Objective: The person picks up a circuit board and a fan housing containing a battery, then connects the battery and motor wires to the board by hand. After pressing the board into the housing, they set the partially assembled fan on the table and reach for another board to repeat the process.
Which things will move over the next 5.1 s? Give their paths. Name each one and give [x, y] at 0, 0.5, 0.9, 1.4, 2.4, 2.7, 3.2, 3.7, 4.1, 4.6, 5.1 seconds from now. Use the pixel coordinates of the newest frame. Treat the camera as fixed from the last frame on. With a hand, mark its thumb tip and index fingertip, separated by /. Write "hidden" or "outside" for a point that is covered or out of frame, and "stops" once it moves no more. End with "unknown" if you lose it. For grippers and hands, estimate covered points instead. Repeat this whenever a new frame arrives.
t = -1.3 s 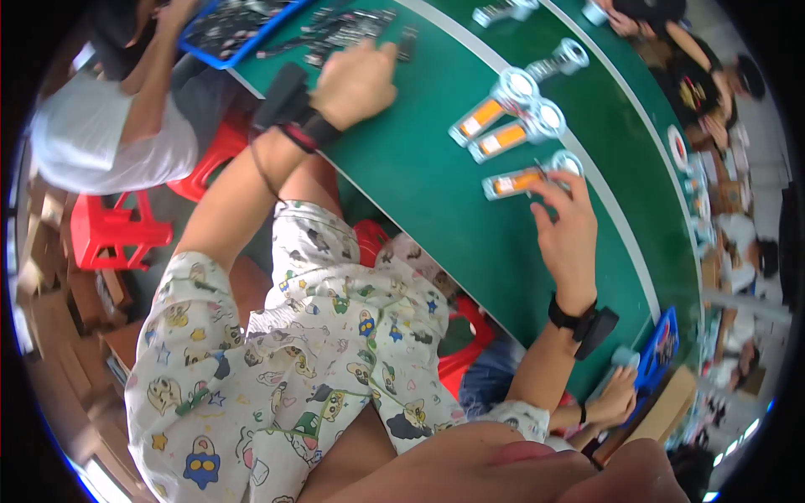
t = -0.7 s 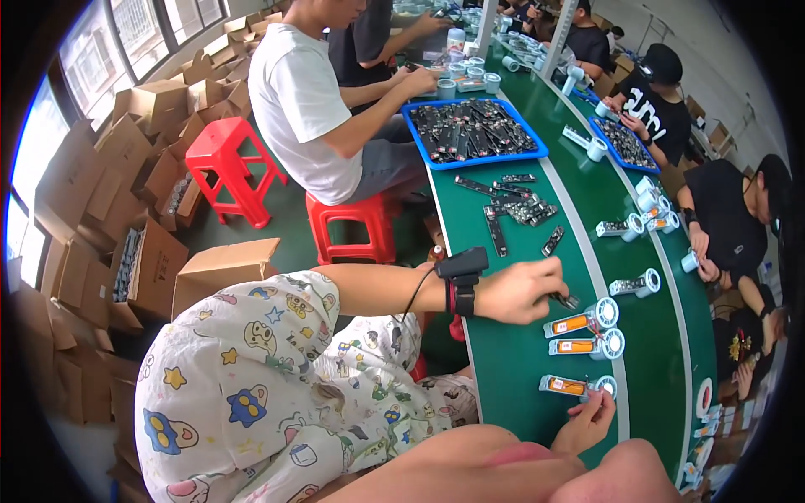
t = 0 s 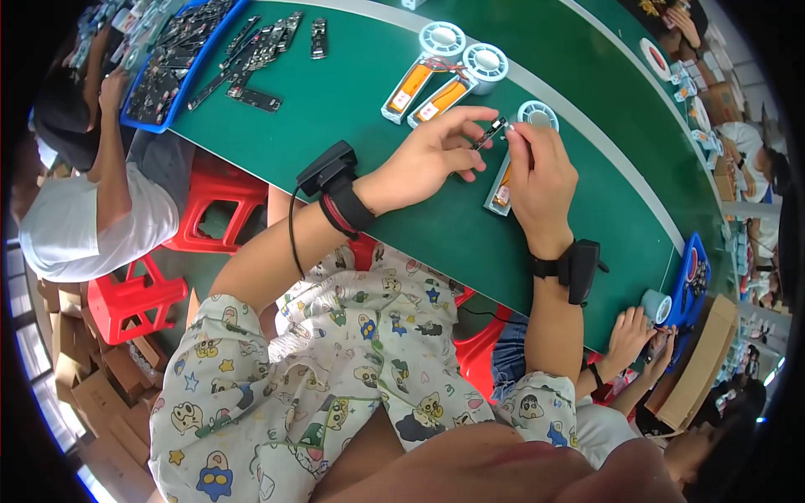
small black circuit board: [489, 133] [486, 135] [469, 144] [479, 149] [499, 126] [490, 132] [493, 134] [493, 135] [491, 139] [492, 144] [502, 151]
left hand: [473, 157]/[495, 116] [471, 160]/[493, 117] [463, 164]/[487, 123] [465, 166]/[493, 139] [503, 144]/[502, 120] [504, 150]/[502, 129] [502, 155]/[502, 132] [501, 148]/[505, 125] [503, 153]/[512, 127] [495, 158]/[514, 128] [496, 163]/[514, 134]
right hand: [511, 136]/[515, 130] [508, 134]/[512, 127] [499, 147]/[503, 141] [497, 152]/[505, 136] [513, 181]/[522, 176] [517, 174]/[520, 172] [551, 152]/[544, 138] [531, 140]/[533, 133] [519, 148]/[520, 138] [519, 151]/[521, 141] [514, 153]/[516, 150]

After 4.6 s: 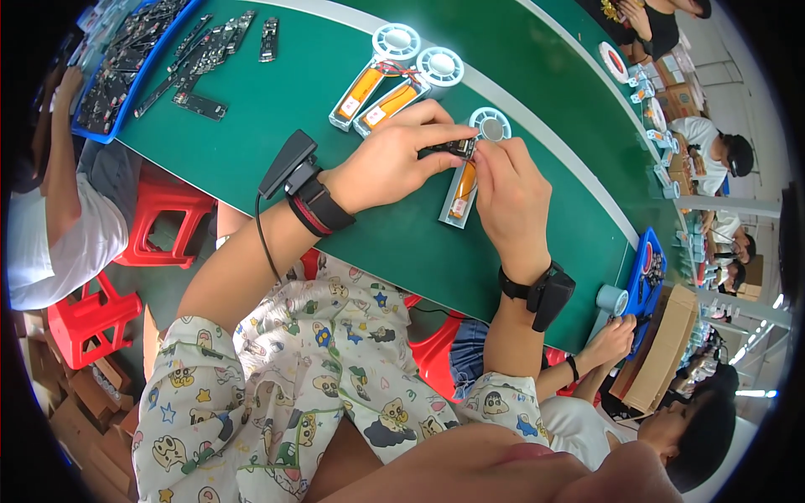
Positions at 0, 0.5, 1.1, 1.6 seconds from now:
right hand: [477, 155]/[480, 145] [472, 157]/[474, 154] [479, 153]/[474, 160] [482, 155]/[479, 165]

